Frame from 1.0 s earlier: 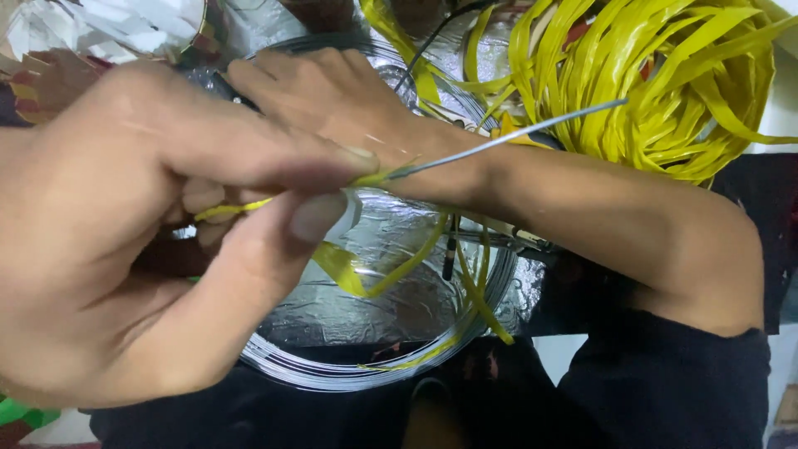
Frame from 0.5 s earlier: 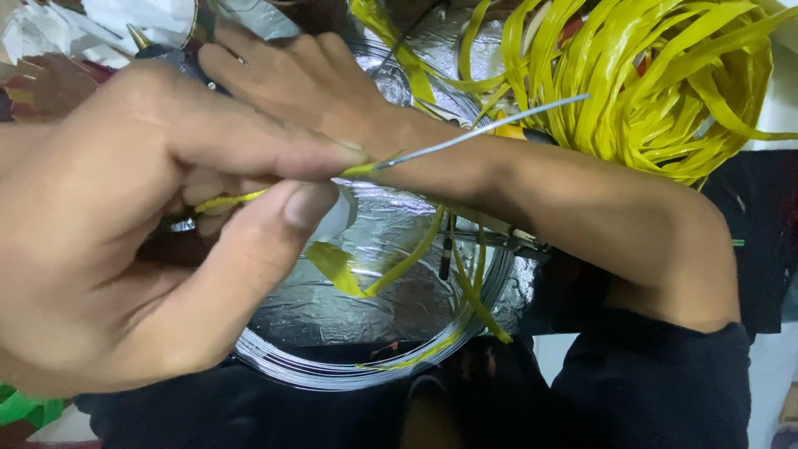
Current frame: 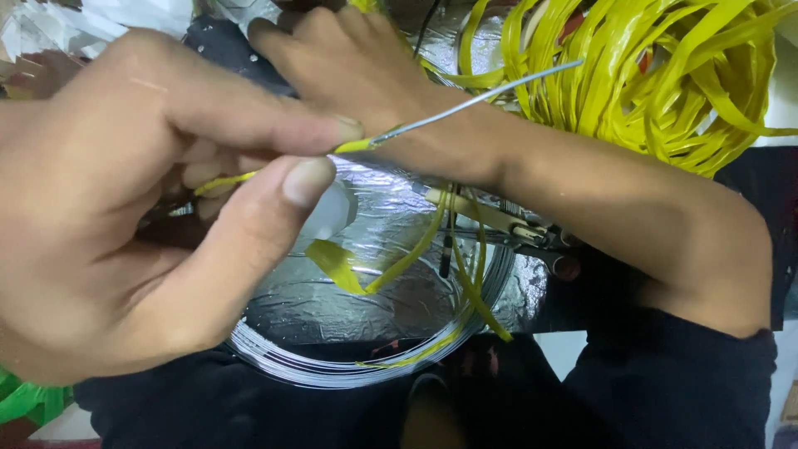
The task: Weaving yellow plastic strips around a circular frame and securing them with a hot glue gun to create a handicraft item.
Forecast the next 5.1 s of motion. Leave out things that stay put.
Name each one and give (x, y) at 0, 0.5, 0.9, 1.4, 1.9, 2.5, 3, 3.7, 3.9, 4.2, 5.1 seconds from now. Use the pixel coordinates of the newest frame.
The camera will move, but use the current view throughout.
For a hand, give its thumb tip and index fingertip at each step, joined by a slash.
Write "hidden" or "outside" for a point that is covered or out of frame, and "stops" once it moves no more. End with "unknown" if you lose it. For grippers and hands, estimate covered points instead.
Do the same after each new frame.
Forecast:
wire partly wrapped in yellow plastic: (354, 146) (355, 157) (348, 161) (338, 122) (429, 148) (467, 159) (479, 153) (472, 143) (475, 142) (481, 135) (468, 152)
black hot glue gun: (247, 60) (289, 84) (281, 95) (287, 113) stops
left hand: (318, 109)/(324, 107) (320, 121)/(326, 119) (318, 109)/(324, 107) (371, 127)/(382, 121) (403, 159)/(414, 150) (434, 163)/(449, 157) (437, 167)/(459, 157) (424, 153)/(472, 151) (433, 151)/(478, 152) (425, 154)/(472, 144) (438, 160)/(462, 152)
right hand: (244, 110)/(278, 66) (320, 147)/(333, 101) (301, 147)/(321, 106) (333, 133)/(320, 104) (485, 124)/(528, 142) (498, 189)/(490, 182) (501, 172)/(498, 160) (494, 128)/(510, 117) (494, 126)/(510, 114) (508, 118)/(501, 105) (479, 165)/(483, 133)

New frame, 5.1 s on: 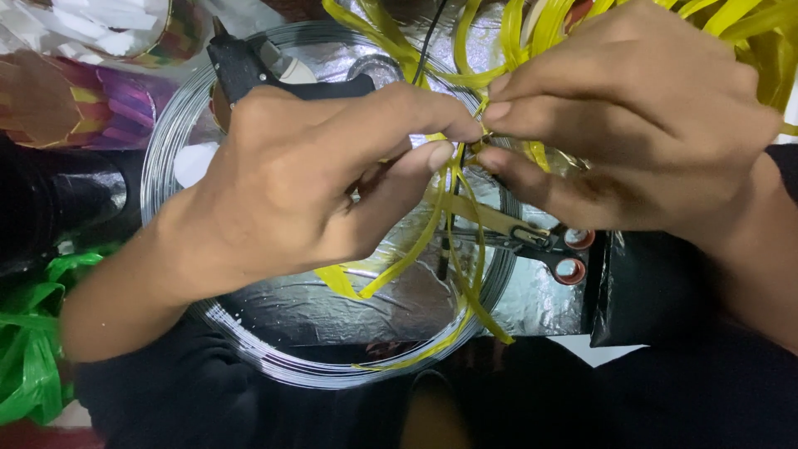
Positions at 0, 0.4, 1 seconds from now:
wire partly wrapped in yellow plastic: (471, 140) (470, 152) (473, 171)
left hand: (437, 149)/(464, 140) (442, 156)/(467, 148) (436, 170)/(475, 166)
right hand: (483, 154)/(488, 119) (501, 136)/(485, 121) (510, 172)/(519, 179)

